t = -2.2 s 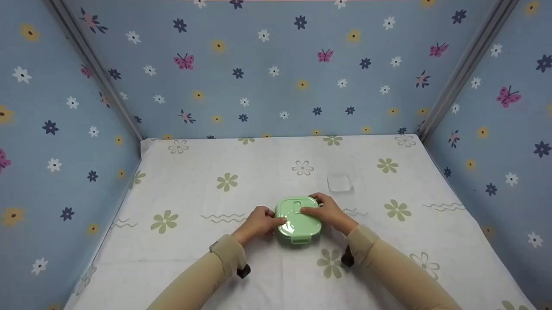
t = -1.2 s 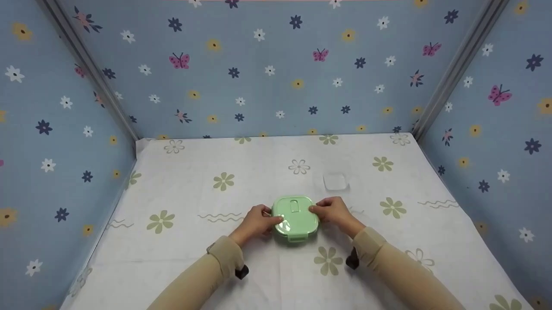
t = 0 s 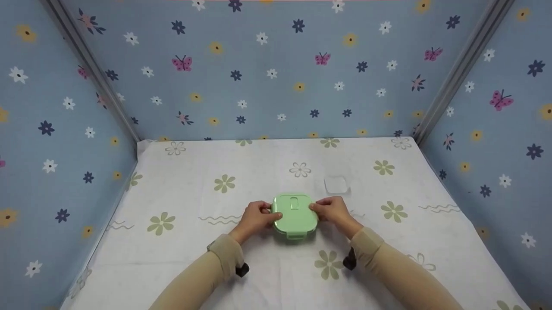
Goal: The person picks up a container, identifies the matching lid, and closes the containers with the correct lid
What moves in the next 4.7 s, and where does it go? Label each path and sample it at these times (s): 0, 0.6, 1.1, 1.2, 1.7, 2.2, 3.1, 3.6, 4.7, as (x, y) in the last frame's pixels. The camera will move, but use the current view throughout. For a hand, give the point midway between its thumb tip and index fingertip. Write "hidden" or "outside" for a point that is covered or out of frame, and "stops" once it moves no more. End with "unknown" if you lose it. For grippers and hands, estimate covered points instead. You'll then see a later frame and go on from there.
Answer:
green-lidded food container: (294, 214) (287, 199) (279, 187) (278, 187) (273, 185) stops
left hand: (272, 208) (265, 193) (258, 181) (257, 180) (250, 180) stops
right hand: (306, 202) (299, 189) (292, 181) (290, 180) (285, 180) (283, 182) (286, 184) (297, 186) (313, 185)

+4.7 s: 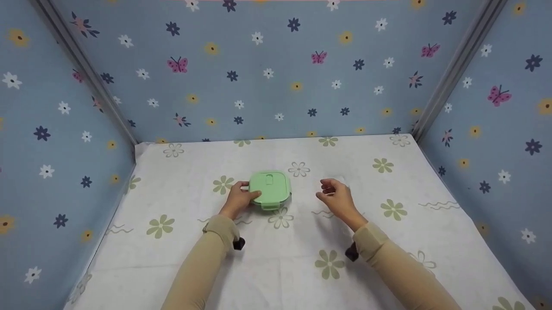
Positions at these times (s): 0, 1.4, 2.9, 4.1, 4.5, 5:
right hand: (312, 184) (343, 179) (339, 171) (334, 171) stops

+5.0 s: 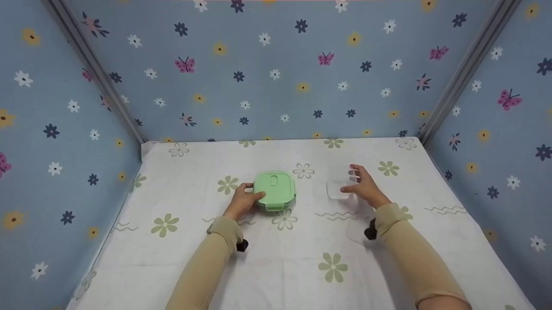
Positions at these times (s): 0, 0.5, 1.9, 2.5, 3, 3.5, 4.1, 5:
small clear plastic container: (342, 183) (341, 185) (332, 189) (327, 198) (322, 207) (315, 219) (309, 228) (308, 231)
right hand: (339, 173) (339, 175) (328, 181) (323, 191) (318, 199) (311, 212) (307, 221) (305, 224)

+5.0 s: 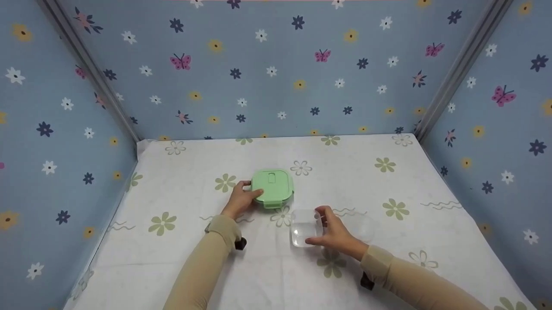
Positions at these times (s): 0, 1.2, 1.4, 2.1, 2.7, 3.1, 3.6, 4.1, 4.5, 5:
left hand: (251, 182) (248, 183) (246, 186) (249, 194) (267, 203) (275, 211) (282, 216) (286, 219) (289, 219) (292, 220)
right hand: (304, 221) (304, 223) (304, 223) (304, 222) (303, 223) (303, 222) (307, 225) (316, 221) (324, 215) (334, 210)

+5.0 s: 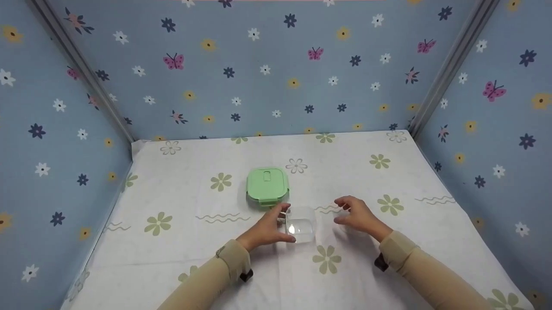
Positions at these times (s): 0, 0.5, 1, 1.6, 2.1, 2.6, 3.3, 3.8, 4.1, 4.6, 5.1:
translucent plastic lid: (353, 223) (353, 223) (353, 222) (353, 222) (353, 222) (352, 221) (353, 222) (352, 218) (350, 214) (346, 208) (340, 202)
left hand: (287, 218) (289, 218) (289, 219) (289, 220) (289, 220) (289, 220) (289, 219) (289, 218) (288, 217) (286, 211) (285, 201)
right hand: (328, 207) (339, 208) (344, 211) (344, 212) (344, 213) (344, 212) (347, 206) (347, 203) (346, 200) (345, 195) (340, 192)

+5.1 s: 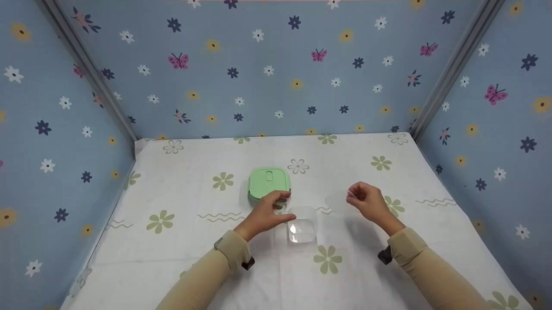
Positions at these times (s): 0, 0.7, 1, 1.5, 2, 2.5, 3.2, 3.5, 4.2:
translucent plastic lid: (342, 202) (330, 200) (325, 200) (314, 201) (307, 202) (304, 202) (304, 204) stops
right hand: (342, 193) (332, 194) (328, 195) (318, 196) (311, 198) (305, 195) (310, 189) (309, 191) (312, 194)

